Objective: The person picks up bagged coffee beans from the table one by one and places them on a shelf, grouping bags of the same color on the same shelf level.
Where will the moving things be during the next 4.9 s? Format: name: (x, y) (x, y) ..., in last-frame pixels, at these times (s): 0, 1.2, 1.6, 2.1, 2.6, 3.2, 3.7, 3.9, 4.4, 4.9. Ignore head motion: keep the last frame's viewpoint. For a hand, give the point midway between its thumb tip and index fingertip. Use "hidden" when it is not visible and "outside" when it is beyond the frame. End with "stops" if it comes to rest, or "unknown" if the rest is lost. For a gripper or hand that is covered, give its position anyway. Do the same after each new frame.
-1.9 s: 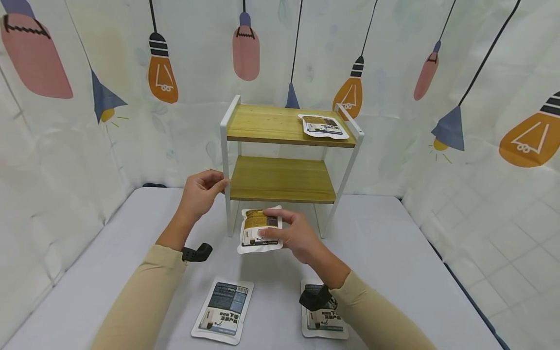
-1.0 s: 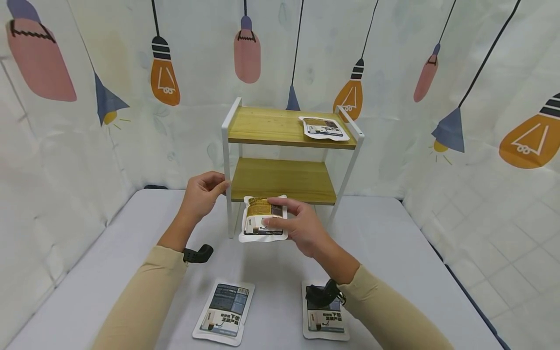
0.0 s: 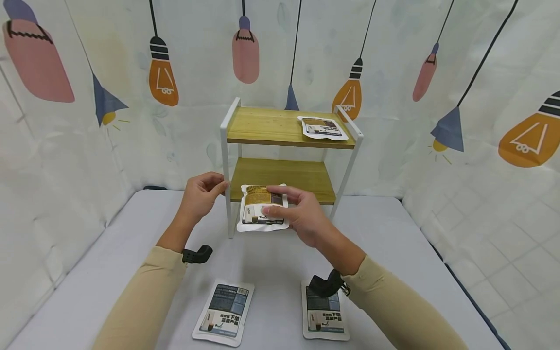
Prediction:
yellow and white coffee bag: (263, 208) (265, 184) (263, 175) (262, 163) (259, 152) (259, 144) (259, 143) (259, 142) (259, 139) (259, 135)
right hand: (256, 201) (258, 177) (257, 166) (257, 155) (254, 142) (254, 135) (250, 139) (249, 142) (249, 140) (250, 137)

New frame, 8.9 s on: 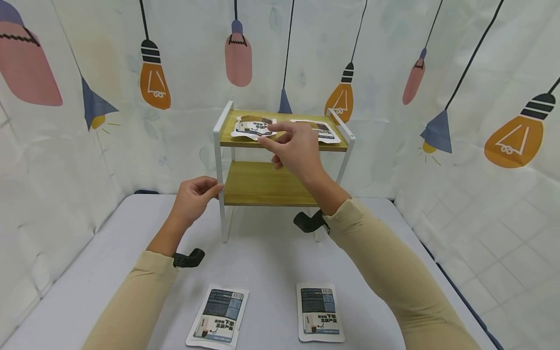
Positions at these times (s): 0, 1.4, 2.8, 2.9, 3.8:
right hand: (253, 134) (264, 193) (299, 249) (301, 254) (310, 285)

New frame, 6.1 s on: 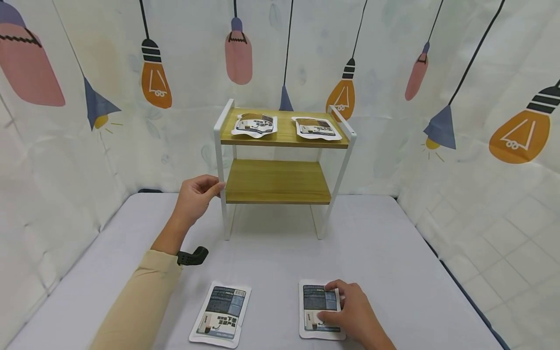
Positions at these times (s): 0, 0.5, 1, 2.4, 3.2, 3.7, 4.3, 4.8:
blue and white coffee bag: (321, 309) (321, 309) (321, 308) (318, 306) (313, 297) (309, 288) (306, 273) (305, 262)
right hand: (314, 307) (313, 307) (312, 306) (307, 306) (303, 297) (300, 286) (299, 271) (299, 261)

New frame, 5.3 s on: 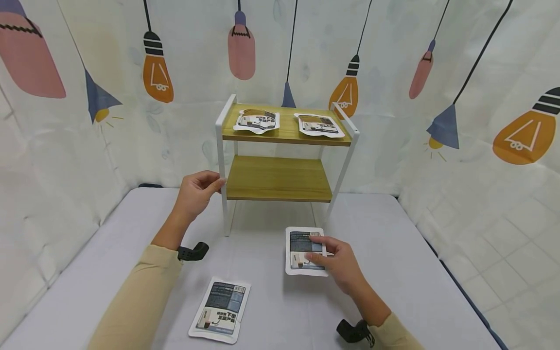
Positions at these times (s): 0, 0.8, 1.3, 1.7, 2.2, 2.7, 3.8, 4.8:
blue and white coffee bag: (306, 251) (307, 234) (307, 224) (307, 218) (307, 213) (306, 209) (307, 204) (308, 197)
right hand: (299, 250) (300, 233) (301, 223) (300, 217) (301, 213) (300, 211) (300, 211) (302, 206)

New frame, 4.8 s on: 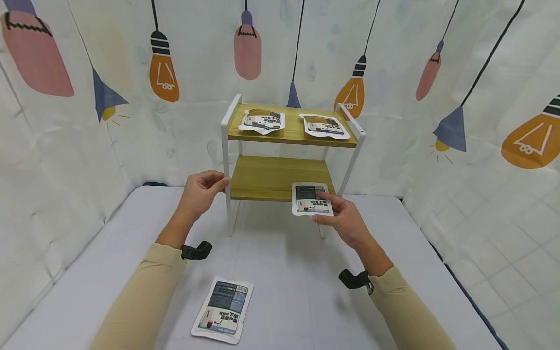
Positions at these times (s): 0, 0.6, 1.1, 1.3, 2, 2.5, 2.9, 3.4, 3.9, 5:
blue and white coffee bag: (312, 198) (312, 195) (311, 192) (311, 191) (311, 190) (310, 187) stops
right hand: (306, 207) (307, 203) (307, 201) stops

